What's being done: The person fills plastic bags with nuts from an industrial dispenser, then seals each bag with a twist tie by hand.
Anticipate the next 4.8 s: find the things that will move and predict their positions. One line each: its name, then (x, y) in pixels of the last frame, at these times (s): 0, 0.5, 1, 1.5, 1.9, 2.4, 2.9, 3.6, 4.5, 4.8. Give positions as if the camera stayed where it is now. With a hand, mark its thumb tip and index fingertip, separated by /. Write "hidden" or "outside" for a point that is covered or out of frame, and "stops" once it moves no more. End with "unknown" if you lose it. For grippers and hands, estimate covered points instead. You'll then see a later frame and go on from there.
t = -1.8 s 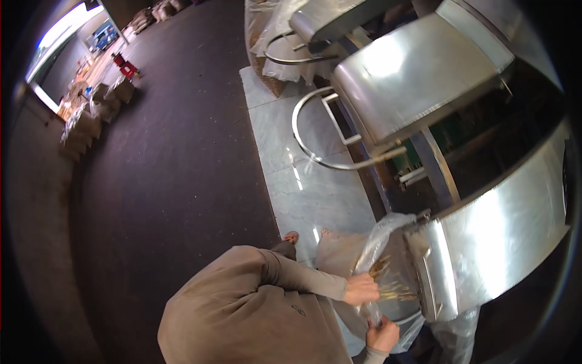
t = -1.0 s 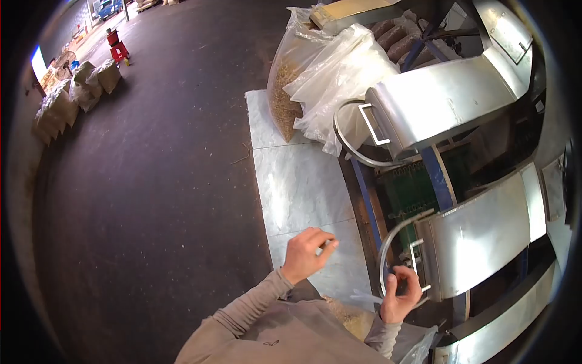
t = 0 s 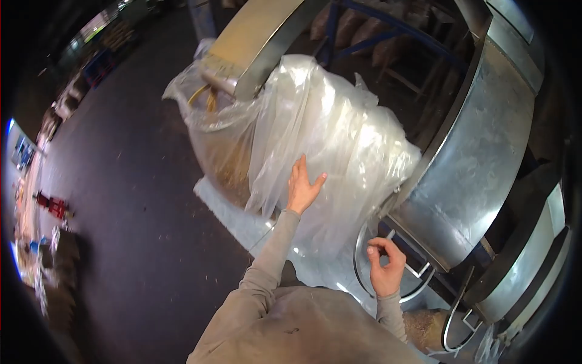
large clear plastic bag: (323, 150) (297, 128) (308, 147) (315, 186) (320, 226) (281, 282) outside outside outside outside
left hand: (318, 171)/(310, 163) (292, 140)/(275, 146) (283, 169)/(264, 177) (244, 194)/(239, 186) (252, 269)/(247, 271) (225, 321)/(218, 321) outside outside outside unknown
right hand: (370, 248)/(372, 244) (344, 166)/(355, 159) (326, 197)/(328, 188) (322, 261)/(320, 249) (293, 320)/(293, 308) outside/(250, 362) outside outside unknown

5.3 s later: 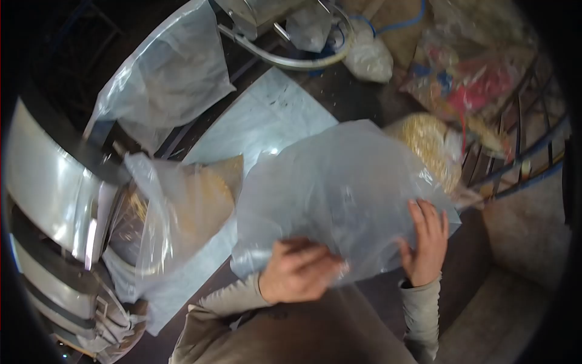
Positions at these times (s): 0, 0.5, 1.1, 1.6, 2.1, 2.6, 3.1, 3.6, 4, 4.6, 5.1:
large clear plastic bag: (336, 196) (315, 133) (322, 80) (339, 78) (334, 110) (333, 97) (319, 114) (321, 79) (314, 76) (318, 47) (307, 52)
left hand: (323, 270)/(335, 256) (245, 137)/(250, 120) (232, 82)/(231, 80) (251, 89)/(253, 93) (288, 149)/(293, 140) (319, 169)/(302, 154) (287, 158)/(285, 147) (263, 88)/(266, 95) (246, 51)/(248, 56) (223, 42)/(222, 48) (246, 39)/(240, 40)
right hand: (394, 246)/(406, 203) (441, 105)/(428, 90) (384, 5)/(383, 11) (391, 0)/outside (414, 62)/(401, 55) (391, 7)/(375, 7) (394, 57)/(376, 60) (347, 25)/(350, 30) outside (242, 6)/(229, 9) (214, 35)/(194, 39)

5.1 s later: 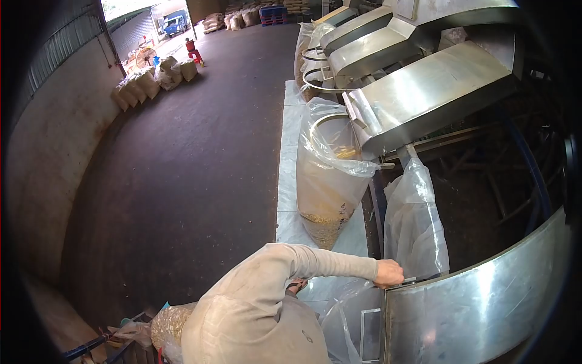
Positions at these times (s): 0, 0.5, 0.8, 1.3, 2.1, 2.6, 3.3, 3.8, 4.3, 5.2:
large clear plastic bag: (346, 323) (345, 335) (345, 344) (324, 353) (348, 354) (348, 354) outside outside outside (345, 349)
steel chute flap with handle: (377, 332) (377, 332) (375, 335) (396, 340) (398, 339) (394, 334) (404, 325) (398, 319) stops
left hand: (387, 285)/(390, 281) (344, 304)/(363, 306) (356, 336)/(373, 330) (397, 341)/(388, 331) (406, 337)/(397, 331) (406, 337)/(396, 333) outside/(390, 362) outside/(335, 354) (327, 352)/(329, 336) (318, 323)/(328, 332)
right hand: (405, 262)/(414, 251) outside outside outside outside unknown

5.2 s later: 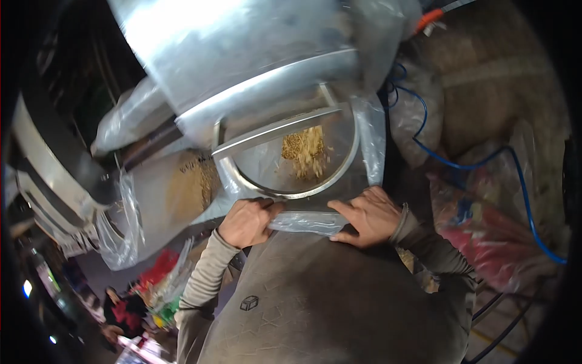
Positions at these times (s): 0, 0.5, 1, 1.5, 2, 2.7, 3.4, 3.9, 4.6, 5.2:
large clear plastic bag: (305, 173) (253, 171) (228, 176) (227, 174) (229, 168) (260, 158) (277, 170) (278, 169) (279, 168) (282, 177)
left hand: (269, 225)/(281, 206) (254, 230)/(249, 227) (238, 227)/(235, 222) (225, 232)/(222, 228) (219, 228)/(212, 223) (206, 224)/(206, 213) (210, 212)/(205, 204) unknown
right hand: (340, 232)/(337, 208) (319, 223)/(308, 214) (283, 210)/(276, 203) (273, 214)/(265, 205) (283, 200)/(286, 193) (278, 203)/(279, 184) (274, 199)/(281, 187) unknown

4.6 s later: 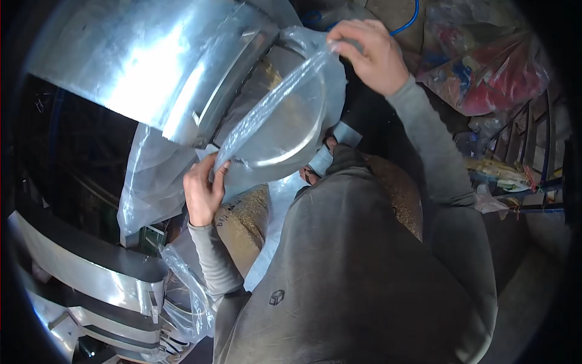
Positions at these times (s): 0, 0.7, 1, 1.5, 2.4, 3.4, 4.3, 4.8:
large clear plastic bag: (277, 114) (288, 124) (415, 132) (415, 132) (415, 132) (415, 132) (365, 120) (366, 118)
orange and blue tape dispenser: hidden hidden hidden hidden (552, 144) (436, 208) (382, 131) (372, 121)
left hand: (225, 165)/(220, 156) (176, 168)/(176, 161) (355, 125)/(338, 108) (564, 160)/(563, 158) (554, 147)/(555, 145) (437, 229)/(427, 213) (385, 131)/(385, 135) (372, 118)/(373, 120)
right hand: (336, 46)/(335, 41) (434, 126)/(452, 105) (468, 144)/(476, 135) (515, 194)/(520, 190) (518, 172)/(512, 165) (430, 179)/(426, 187) (393, 107)/(395, 105) (383, 108)/(384, 106)

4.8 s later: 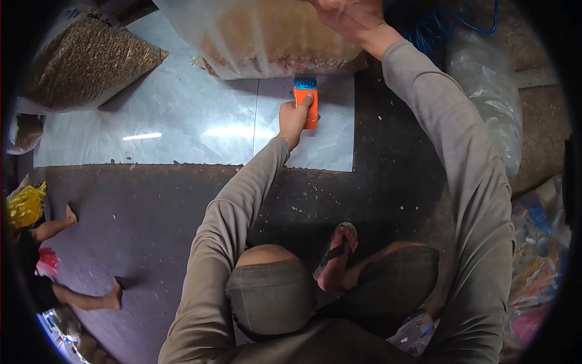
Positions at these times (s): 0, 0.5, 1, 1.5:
orange and blue tape dispenser: (306, 102) (302, 107) (302, 118) (312, 113)
left hand: (311, 94)/(314, 108) (302, 91)/(304, 105) (304, 111)/(305, 130) (307, 91)/(315, 97)
right hand: outside (298, 82)/(297, 79) (298, 74)/(289, 72) (297, 74)/(290, 72)

